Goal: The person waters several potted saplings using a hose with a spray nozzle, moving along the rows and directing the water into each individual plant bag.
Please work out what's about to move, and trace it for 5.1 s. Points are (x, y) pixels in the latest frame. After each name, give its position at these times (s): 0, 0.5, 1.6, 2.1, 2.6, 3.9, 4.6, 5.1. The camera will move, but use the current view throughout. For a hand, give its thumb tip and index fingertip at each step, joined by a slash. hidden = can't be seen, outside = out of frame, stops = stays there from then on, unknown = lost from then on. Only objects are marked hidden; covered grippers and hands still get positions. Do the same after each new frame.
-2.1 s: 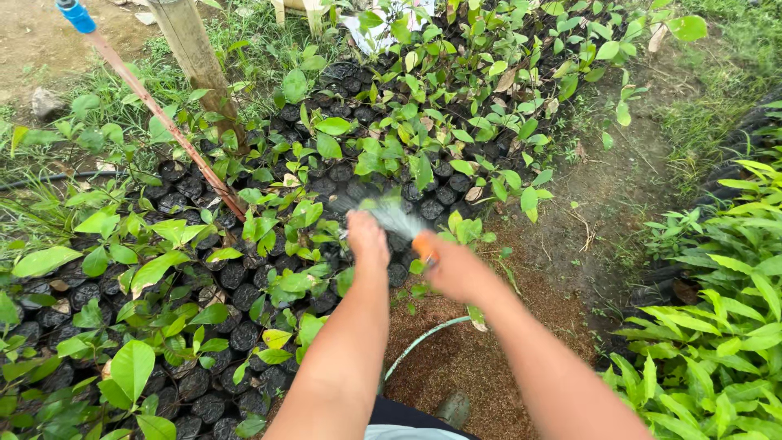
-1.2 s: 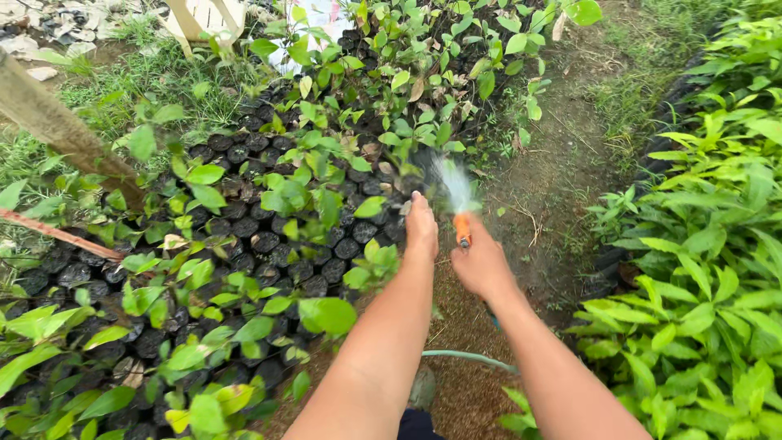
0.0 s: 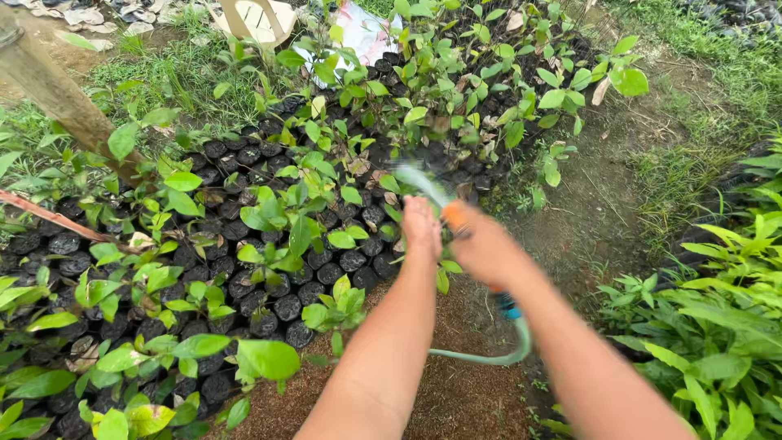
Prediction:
green hose with orange spray nozzle: (457, 222) (407, 200) (368, 175) (406, 178) (409, 186) (453, 210) (488, 199) (492, 191)
left hand: (407, 196)/(425, 194) (359, 177)/(373, 174) (323, 144)/(337, 147) (371, 151)/(384, 155) (360, 164)/(370, 165) (424, 198)/(436, 200) (444, 180)/(456, 186) (458, 153)/(470, 160)
right hand: (458, 242)/(441, 206) (402, 219)/(408, 182) (365, 190)/(371, 155) (404, 194)/(411, 164) (409, 200)/(408, 168) (448, 225)/(456, 201) (477, 214)/(501, 184) (482, 206)/(508, 177)

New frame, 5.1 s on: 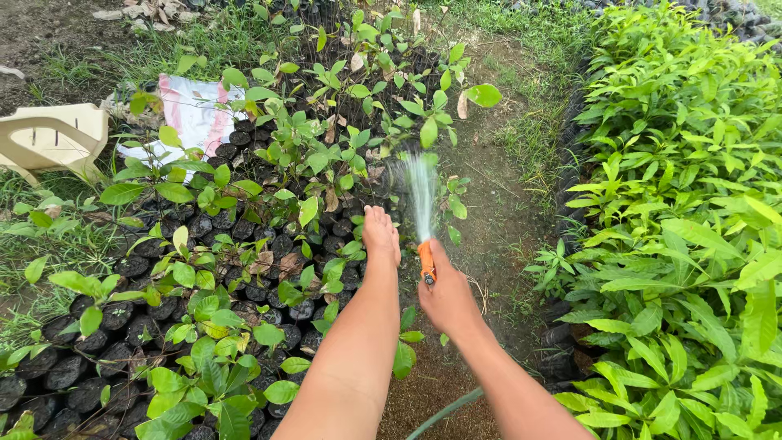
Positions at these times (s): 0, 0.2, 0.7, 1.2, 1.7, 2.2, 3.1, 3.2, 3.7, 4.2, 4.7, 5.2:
green hose with orange spray nozzle: (426, 263) (431, 255) (435, 247) (411, 255) (400, 246) (372, 249) (352, 259) (353, 253) (344, 253) (334, 245) (313, 244) (312, 246)
left hand: (365, 210)/(378, 206) (365, 208)/(377, 205) (363, 203)/(375, 200) (354, 202)/(365, 199) (331, 209)/(344, 206) (305, 211)/(318, 208) (291, 220)/(306, 215) (289, 221)/(304, 216) (281, 221)/(294, 216) (270, 220)/(285, 214) (248, 224)/(264, 217) (241, 206)/(259, 198)
right hand: (424, 284)/(435, 240) (426, 276)/(438, 233) (429, 265)/(445, 223) (411, 272)/(420, 229) (397, 269)/(402, 226) (372, 267)/(377, 226) (356, 276)/(355, 233) (352, 275)/(354, 233) (347, 271)/(347, 229) (336, 263)/(333, 220) (316, 267)/(311, 221) (317, 263)/(314, 218)

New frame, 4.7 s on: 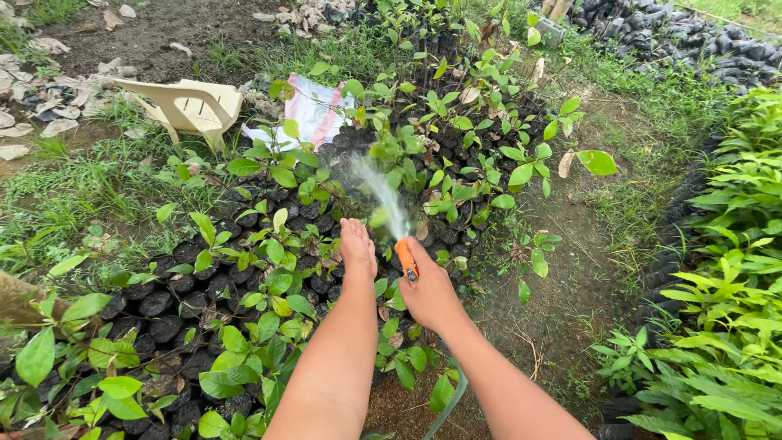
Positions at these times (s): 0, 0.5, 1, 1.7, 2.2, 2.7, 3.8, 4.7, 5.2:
green hose with orange spray nozzle: (406, 259) (405, 261) (435, 250) (447, 249) (445, 264) (486, 278) (527, 284) (488, 264) (493, 262)
left hand: (342, 221)/(355, 218) (342, 204)/(355, 200) (369, 187)/(380, 184) (382, 187)/(394, 185) (391, 192)/(403, 188) (423, 204)/(432, 202) (466, 212)/(474, 211) (420, 201)/(430, 199) (428, 200)/(437, 197)
right hand: (404, 281)/(410, 237) (407, 278)/(413, 235) (426, 269)/(439, 228) (441, 270)/(454, 227) (443, 283)/(456, 240) (476, 300)/(491, 260) (521, 301)/(543, 264) (481, 282)/(500, 242) (484, 282)/(503, 241)

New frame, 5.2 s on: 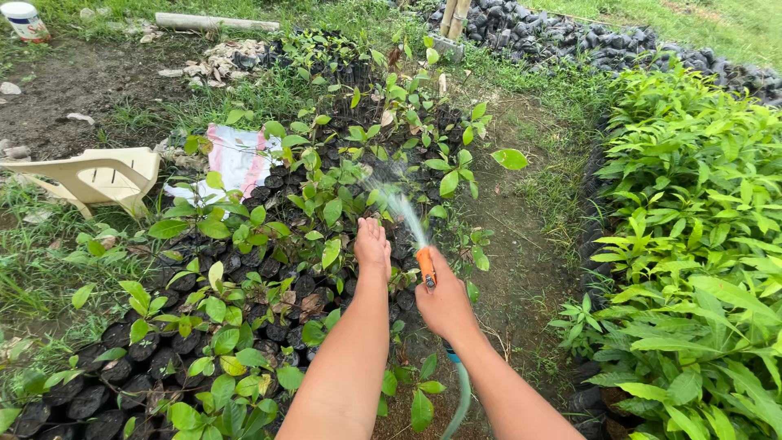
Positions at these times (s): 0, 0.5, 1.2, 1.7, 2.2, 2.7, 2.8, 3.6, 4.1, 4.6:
green hose with orange spray nozzle: (426, 268) (429, 266) (429, 268) (403, 271) (365, 261) (361, 264) (361, 267) (379, 264) (383, 260) (362, 274)
left hand: (360, 222)/(370, 218) (361, 220)/(372, 215) (359, 220)/(370, 215) (346, 222)/(357, 217) (298, 227)/(310, 221) (292, 227)/(306, 222) (294, 227)/(308, 221) (312, 220)/(325, 214) (311, 221)/(322, 216) (294, 231)/(308, 224)
right hand: (422, 288)/(431, 246) (423, 289)/(431, 246) (424, 287)/(432, 245) (406, 289)/(413, 246) (363, 285)/(366, 239) (360, 285)/(364, 242) (360, 288)/(366, 245) (381, 282)/(388, 239) (381, 279)/(388, 234) (366, 294)/(363, 252)

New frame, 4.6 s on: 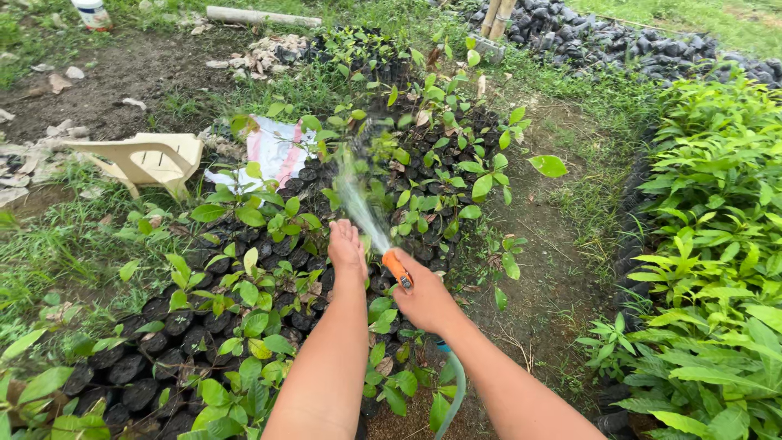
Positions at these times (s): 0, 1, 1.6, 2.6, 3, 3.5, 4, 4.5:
green hose with orange spray nozzle: (397, 270) (368, 298) (398, 317) (414, 298) (443, 312) (476, 340) (524, 324) (543, 285)
left hand: (331, 224)/(343, 217) (290, 251)/(302, 245) (319, 249)/(331, 244) (357, 239)/(368, 234) (379, 256)/(392, 253) (418, 275)/(430, 275) (425, 274)/(435, 273) (451, 237)/(458, 238)
right hand: (399, 291)/(399, 248) (373, 322)/(366, 278) (402, 336)/(403, 292) (414, 319)/(419, 275) (443, 335)/(446, 293) (476, 364)/(480, 319) (521, 348)/(517, 305) (540, 298)/(545, 261)

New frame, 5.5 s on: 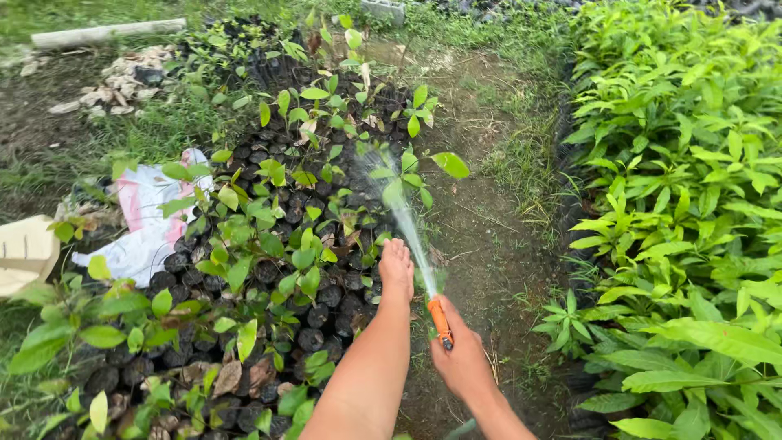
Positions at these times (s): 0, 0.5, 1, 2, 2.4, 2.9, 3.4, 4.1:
green hose with orange spray nozzle: (440, 323) (424, 285) (444, 202) (447, 216) (424, 220) (406, 223) (412, 199) (419, 177)
left hand: (384, 241)/(396, 238) (377, 226)/(391, 224) (371, 191)/(383, 188) (395, 178)/(405, 178) (387, 178)/(399, 178) (373, 175)/(388, 174) (375, 168)/(390, 165) (371, 164)/(385, 162)
right hand: (436, 340)/(443, 294) (419, 303)/(427, 265) (439, 220)/(448, 184) (442, 230)/(452, 197) (419, 234)/(432, 199) (404, 238)/(414, 203) (412, 211)/(420, 177) (414, 192)/(425, 157)

